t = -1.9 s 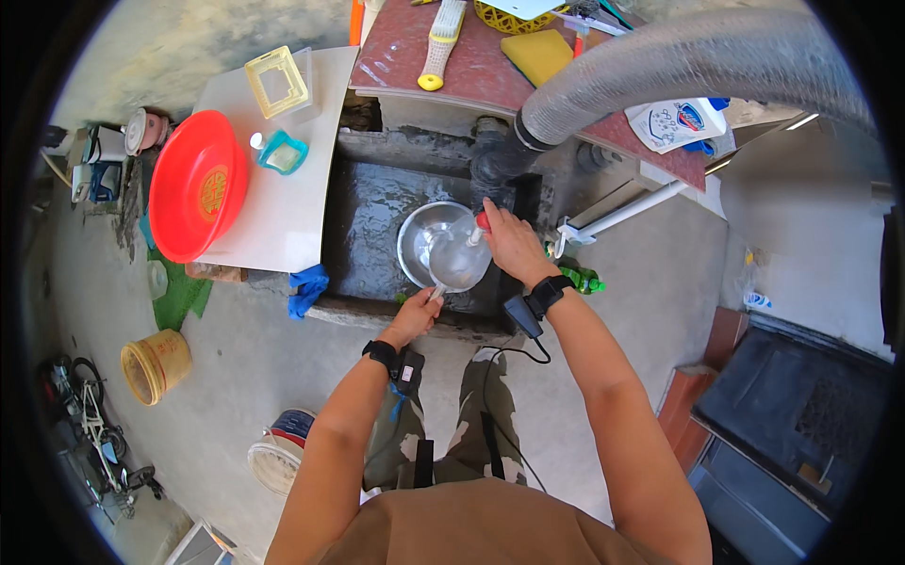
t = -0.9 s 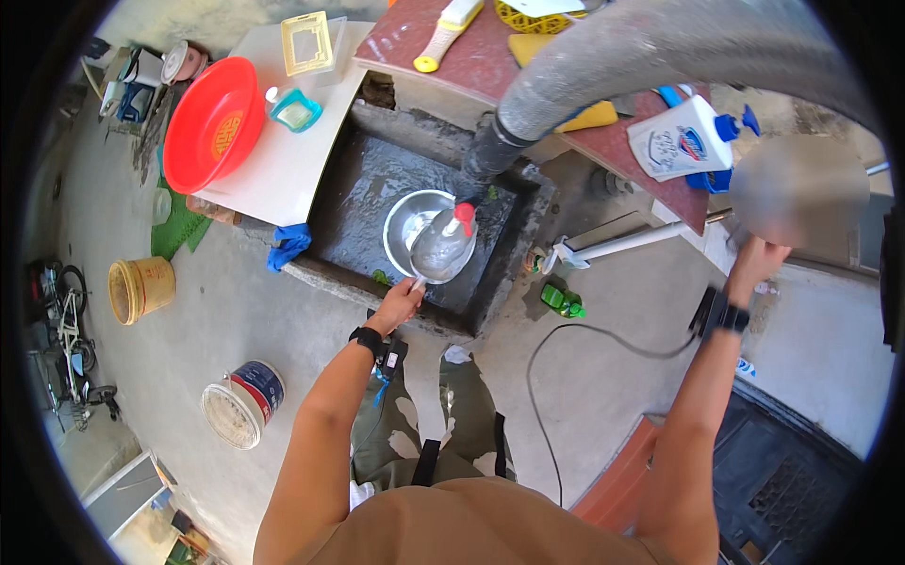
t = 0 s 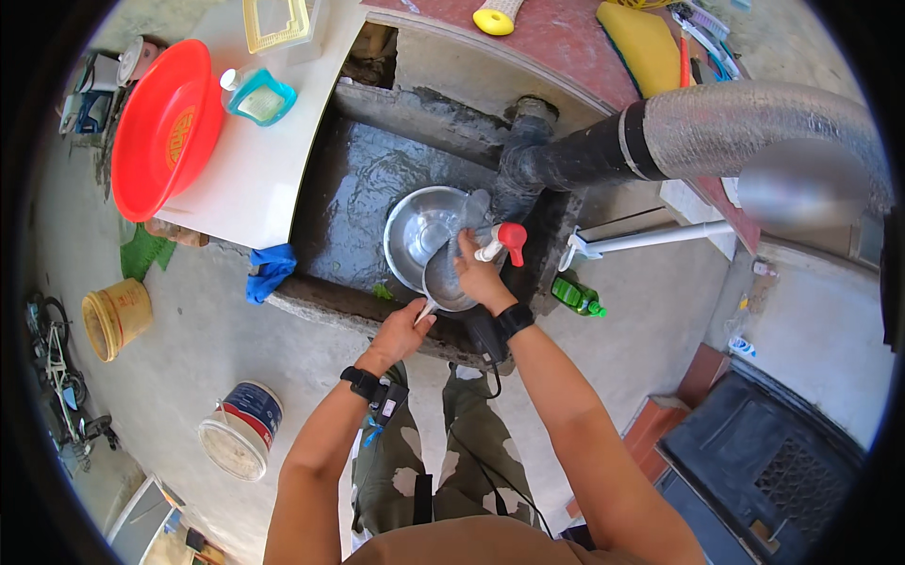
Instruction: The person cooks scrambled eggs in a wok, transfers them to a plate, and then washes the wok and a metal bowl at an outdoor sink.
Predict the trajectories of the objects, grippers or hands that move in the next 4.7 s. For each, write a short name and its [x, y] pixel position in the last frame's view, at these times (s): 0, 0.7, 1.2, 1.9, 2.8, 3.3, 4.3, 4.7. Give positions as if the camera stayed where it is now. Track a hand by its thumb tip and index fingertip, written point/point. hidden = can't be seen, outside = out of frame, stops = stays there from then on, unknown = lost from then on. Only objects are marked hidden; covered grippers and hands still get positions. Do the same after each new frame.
metal scoop: [450, 280] [455, 289] [456, 278] [441, 308] [446, 269] [453, 276] [481, 278] [444, 277]
gray scrubbing cloth: [468, 219] [465, 267] [450, 299] hidden hidden hidden [441, 293] hidden
left hand: [432, 318]/[428, 303] [433, 329]/[428, 313] [423, 320]/[419, 302] [436, 333]/[428, 324] [416, 305]/[418, 286] [420, 301]/[424, 291] [404, 306]/[404, 307] [392, 314]/[386, 311]
right hand: [456, 258]/[463, 230] [473, 252]/[481, 240] [461, 297]/[452, 291] [445, 292]/[429, 280] [505, 259]/[499, 240] [471, 272]/[469, 254] [454, 304]/[442, 280] [487, 258]/[489, 246]

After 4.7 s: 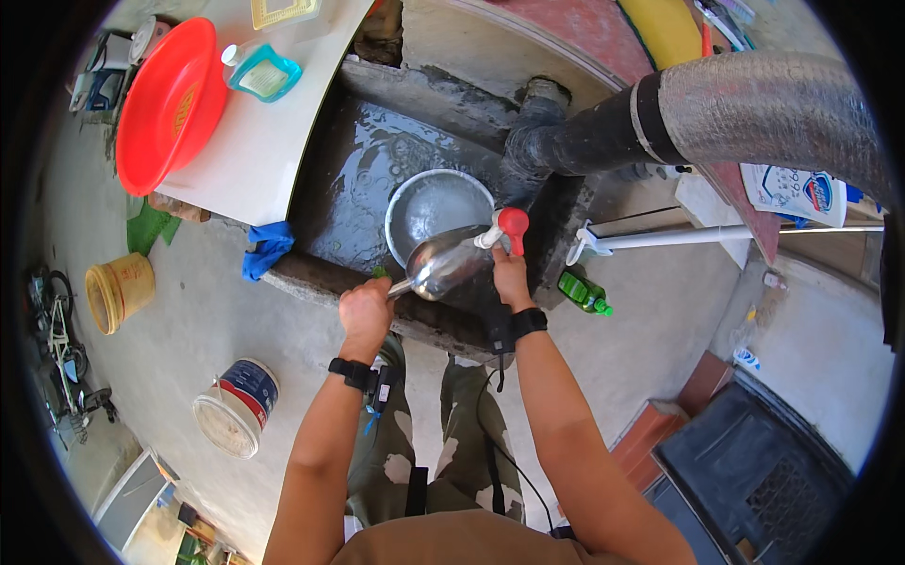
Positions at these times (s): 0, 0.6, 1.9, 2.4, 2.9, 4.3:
metal scoop: [447, 263] [436, 277] [425, 272] [422, 274] [428, 271] [471, 273]
gray scrubbing cloth: hidden hidden hidden [444, 243] [447, 243] [459, 258]
left hand: [391, 297]/[385, 294] [388, 323]/[379, 322] [386, 329]/[375, 328] [382, 320]/[372, 314] [386, 311]/[379, 303] [450, 285]/[454, 258]
right hand: [494, 245]/[496, 233] [478, 235]/[481, 227] [490, 235]/[489, 233] [449, 255]/[447, 236] [458, 236]/[457, 227] [478, 319]/[470, 317]

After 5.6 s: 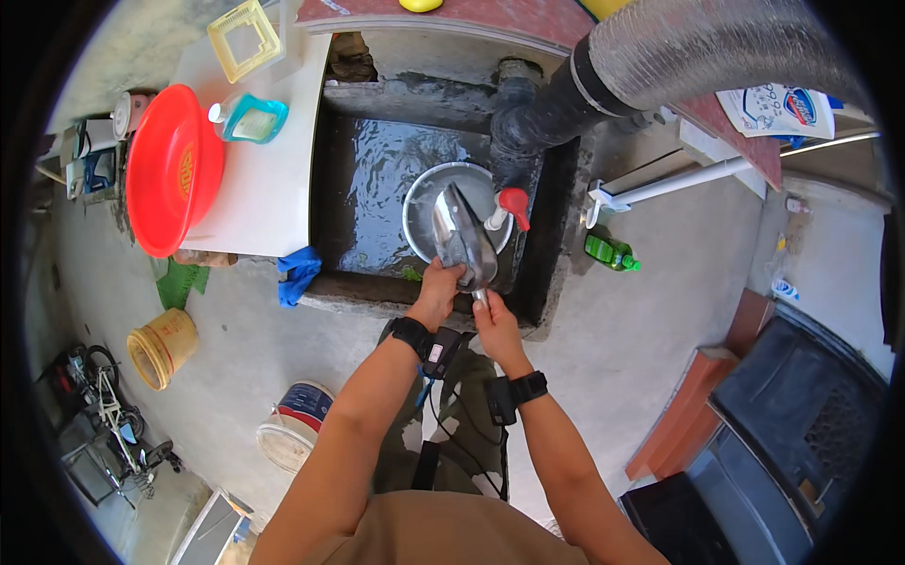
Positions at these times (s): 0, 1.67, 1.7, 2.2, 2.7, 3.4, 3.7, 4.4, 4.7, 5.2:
metal scoop: [467, 240] [476, 262] [477, 263] [484, 263] [470, 278] [474, 219] [468, 227] [450, 227] [443, 232] [452, 270]
gray scrubbing cloth: [452, 254] [425, 225] [424, 228] [462, 255] [437, 252] [415, 265] [438, 261] [447, 287] [443, 295] [425, 239]
left hand: [463, 261]/[458, 251] [474, 243]/[465, 228] [475, 244]/[466, 229] [484, 286]/[488, 268] [440, 261]/[437, 249] [416, 259]/[411, 252] [438, 247]/[426, 244] [448, 261]/[447, 248] [444, 265]/[441, 257] [434, 273]/[439, 242]
right hand: [478, 305]/[480, 292] [491, 312]/[482, 317] [491, 312]/[482, 317] [501, 318]/[493, 319] [496, 327]/[497, 324] [496, 250]/[503, 240] [496, 283]/[496, 273] [498, 229]/[524, 197] [489, 322]/[506, 283] [487, 337]/[491, 314]

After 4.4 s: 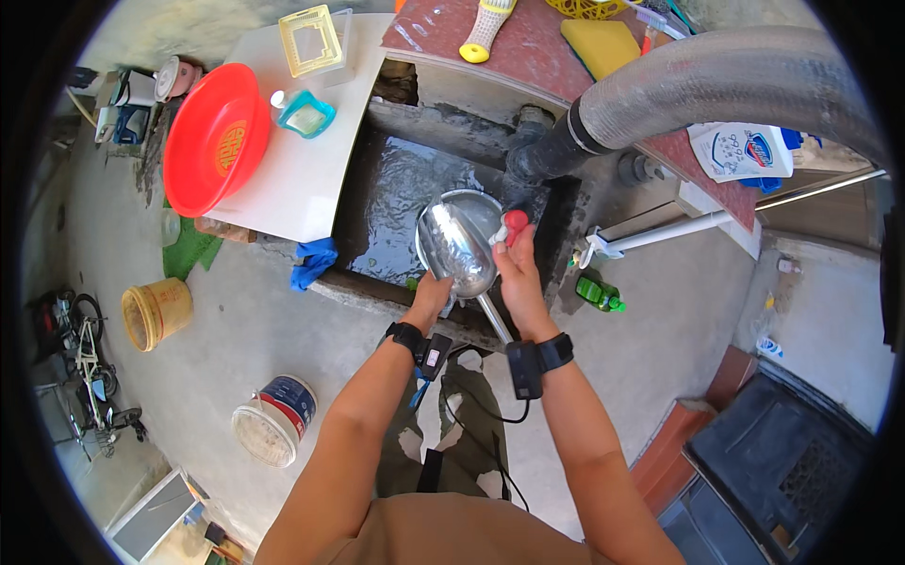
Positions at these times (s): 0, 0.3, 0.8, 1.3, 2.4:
metal scoop: [457, 249] [451, 250] [456, 279] [468, 276] [436, 281]
gray scrubbing cloth: [447, 301] [442, 305] [435, 252] [320, 205] [310, 189]
left hand: [451, 278]/[451, 268] [448, 279]/[445, 273] [438, 286]/[447, 258] [335, 215]/[308, 197] [438, 322]/[441, 320]
right hand: [501, 247]/[526, 226] [481, 333]/[499, 303] [478, 342]/[484, 324] [498, 349]/[504, 336] [737, 137]/[734, 128]

